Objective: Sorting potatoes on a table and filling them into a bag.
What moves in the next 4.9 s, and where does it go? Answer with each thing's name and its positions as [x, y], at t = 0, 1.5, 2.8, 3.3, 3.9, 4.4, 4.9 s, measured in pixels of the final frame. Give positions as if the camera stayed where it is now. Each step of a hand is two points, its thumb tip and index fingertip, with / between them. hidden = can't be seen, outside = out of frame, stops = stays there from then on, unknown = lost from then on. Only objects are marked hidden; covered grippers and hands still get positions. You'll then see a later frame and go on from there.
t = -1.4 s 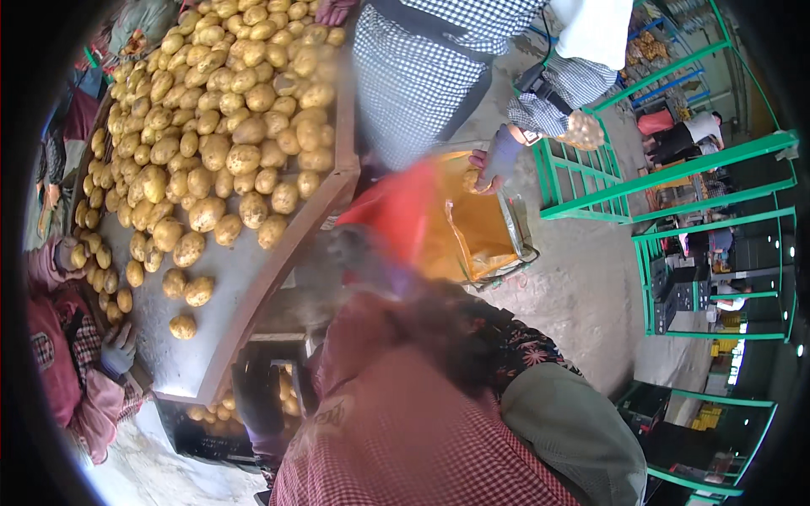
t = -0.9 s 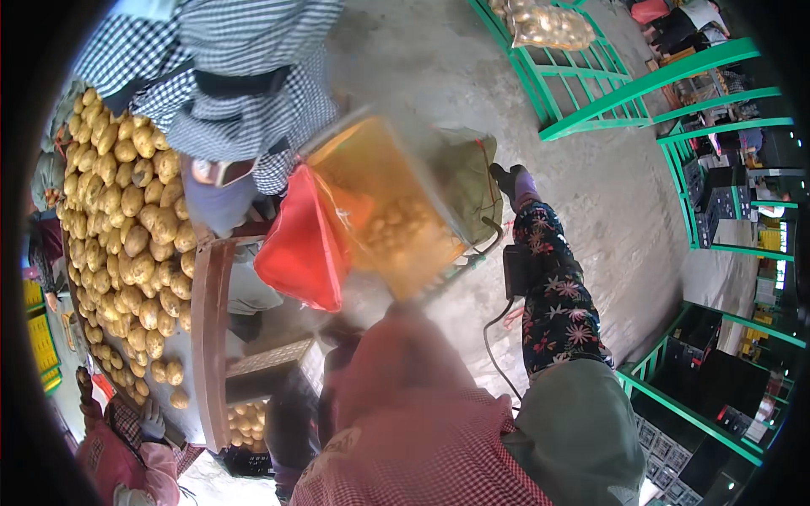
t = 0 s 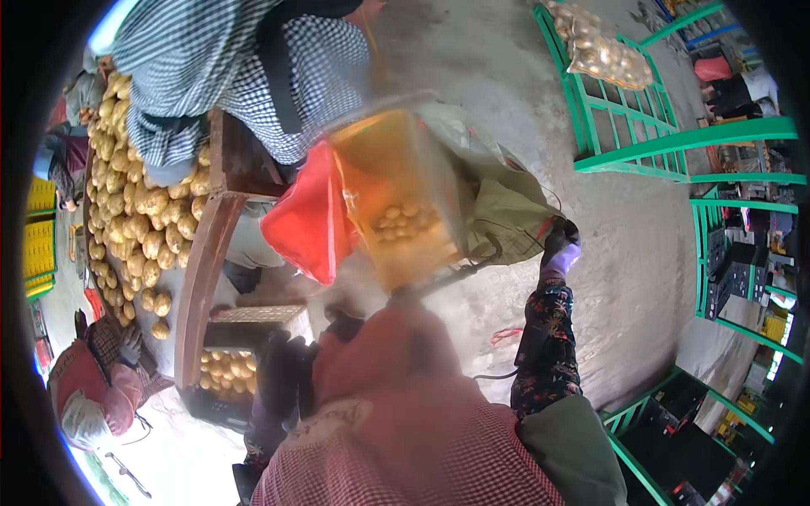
olive green sack: [506, 209] hidden hidden hidden hidden hidden [255, 274]
smooth oval potato: hidden [160, 283] [182, 366] [188, 375] hidden hidden hidden
blemished oval potato: [162, 304] [162, 304] [168, 304] [156, 330] [144, 337] [140, 337] [146, 302]
left hand: [302, 360]/[299, 346] [207, 381]/[192, 366] [177, 363]/[176, 350] [179, 374]/[179, 357] [250, 404]/[243, 406] [167, 357]/[172, 340] [173, 341]/[177, 325]
right hand: [558, 216]/[554, 215] [152, 280]/[156, 271] [166, 282]/[179, 287] [156, 309]/[163, 306] [153, 323]/[151, 310] [153, 328]/[153, 317] [162, 304]/[165, 287]

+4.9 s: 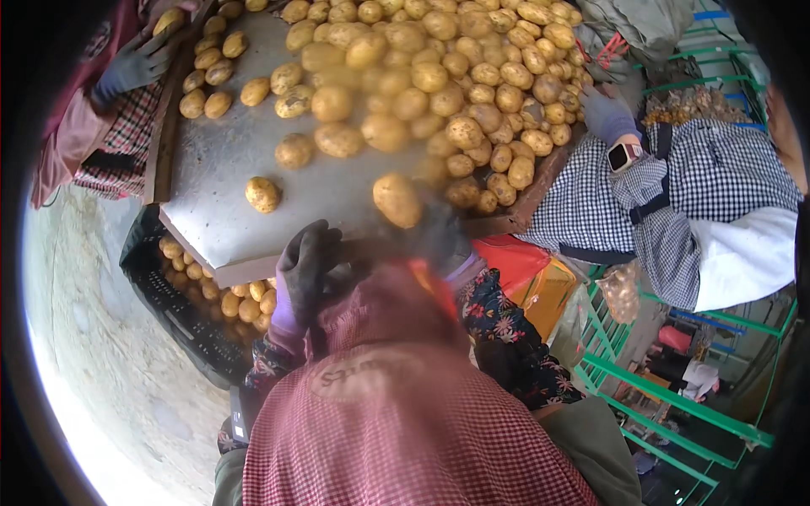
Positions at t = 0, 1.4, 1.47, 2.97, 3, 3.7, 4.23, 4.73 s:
spotted oblong potato: [338, 139] [338, 139] [338, 139] [321, 221] [319, 221] [301, 225] hidden hidden
large oblong potato: [383, 132] [383, 132] [383, 132] [375, 137] [375, 139] [395, 159] [347, 209] [347, 216]
left hand: [324, 243]/[326, 224] [337, 234]/[342, 225] [334, 244]/[336, 229] [304, 211]/[318, 192] [310, 214]/[321, 192] [263, 239]/[283, 212] [224, 331]/[211, 327] [301, 230]/[331, 214]
right hand: [392, 217]/[392, 196] [531, 293]/[523, 281] [509, 270]/[497, 256] [379, 171]/[376, 133] [385, 161]/[379, 126] [395, 153]/[384, 139] [361, 202]/[330, 189] [352, 240]/[340, 180]

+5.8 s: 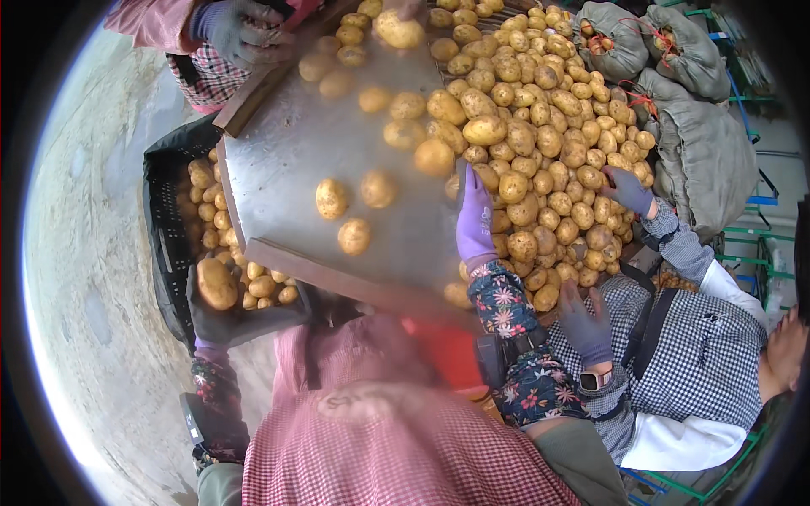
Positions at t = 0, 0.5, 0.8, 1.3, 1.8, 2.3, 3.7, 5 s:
large round potato: [434, 157] [433, 197] [440, 252] [430, 259] [390, 262] [374, 265] [455, 370] hidden
left hand: [237, 287]/[220, 259] [245, 262]/[255, 254] [380, 253]/[400, 269] [417, 279]/[404, 232] [400, 279]/[368, 210] [383, 282]/[352, 216] [386, 297]/[394, 305] [354, 242]/[358, 205]
right hand: [452, 187]/[461, 166] [462, 192]/[434, 169] [470, 266]/[438, 223] [460, 250]/[427, 236] [395, 272]/[422, 226] [408, 257]/[407, 234] [448, 365]/[460, 362] [377, 236]/[372, 223]

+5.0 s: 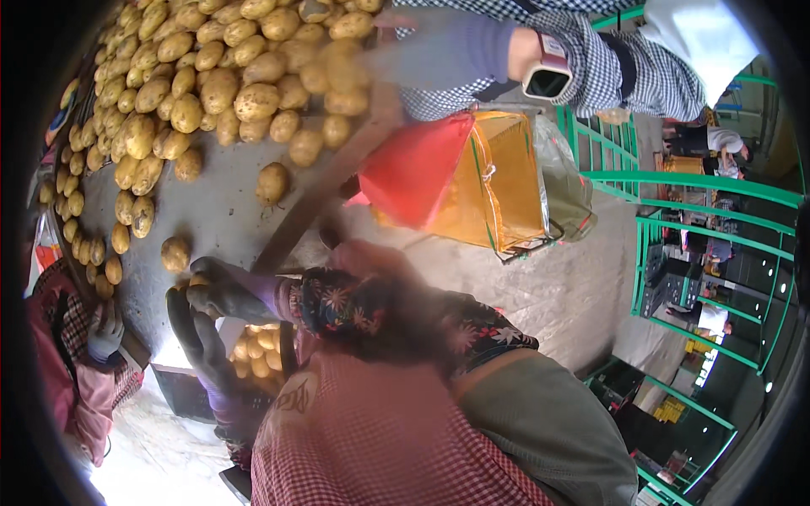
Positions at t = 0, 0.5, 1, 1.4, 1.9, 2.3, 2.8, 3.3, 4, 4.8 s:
red bag: [411, 171] [411, 171] [428, 191] [427, 192] [452, 202] [458, 201] [449, 199] [452, 204] stops
left hand: [195, 315]/[176, 294] [206, 305]/[184, 282] [205, 244]/[181, 232] [182, 237]/[172, 223] [433, 258]/[441, 224] [478, 284]/[483, 254] [463, 285]/[470, 258] [470, 278]/[476, 267] [469, 252]/[469, 248] [476, 283]/[474, 272]
right hand: [195, 289]/[192, 283] [424, 225]/[421, 234] [457, 274]/[456, 260] [466, 271]/[468, 258] [502, 261]/[501, 265] [502, 250]/[514, 245] [495, 245]/[504, 243] [491, 250]/[499, 251] [493, 254]/[501, 256] [490, 254]/[497, 258]

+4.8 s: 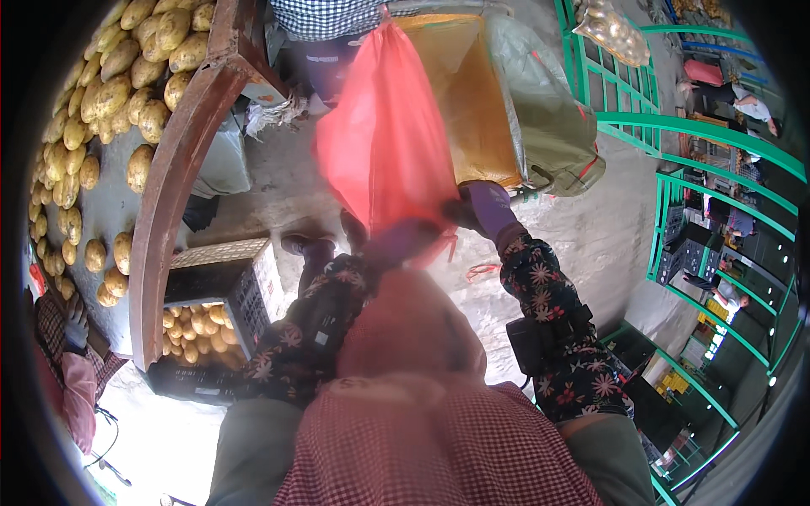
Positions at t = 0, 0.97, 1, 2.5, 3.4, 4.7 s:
red bag: [386, 142] [372, 139] [372, 138] [270, 193] stops
brownish oval potato: [140, 168] [140, 168] [140, 168] hidden [91, 271] [150, 336]
left hand: [431, 245]/[432, 229] [393, 234]/[383, 226] [387, 232]/[378, 221] [201, 359]/[175, 348] [104, 263]/[99, 255] [162, 314]/[139, 314]
right hand: [446, 206]/[461, 210] [435, 186]/[445, 188] [437, 187]/[445, 191] [125, 223]/[127, 214] [74, 253]/[90, 262] [85, 237]/[96, 239]

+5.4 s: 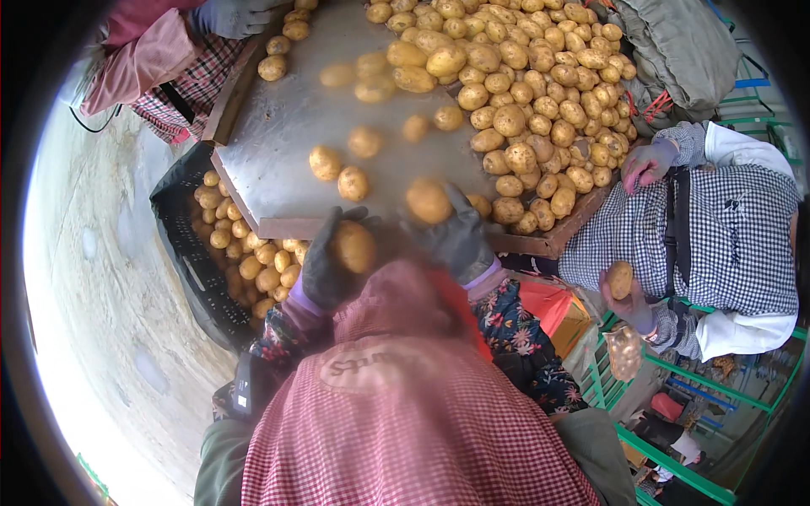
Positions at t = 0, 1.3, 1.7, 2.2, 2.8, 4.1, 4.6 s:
yellow oval potato: [325, 163] [325, 163] [325, 163] [328, 152] [326, 213] [257, 286] [327, 247]
small round potato: [353, 183] [353, 183] [380, 184] [413, 185] [398, 202] [451, 183] [445, 164]
left hand: [373, 261]/[360, 208] [375, 269]/[385, 233] [307, 254]/[298, 228] [343, 164]/[335, 139] [349, 231]/[328, 187] [277, 281]/[258, 256] [352, 258]/[338, 222]
right hand: [444, 198]/[417, 189] [516, 285]/[511, 271] [360, 182]/[357, 164] [415, 199]/[422, 165] [422, 174]/[383, 178] [486, 173]/[482, 165] [477, 160]/[448, 142]

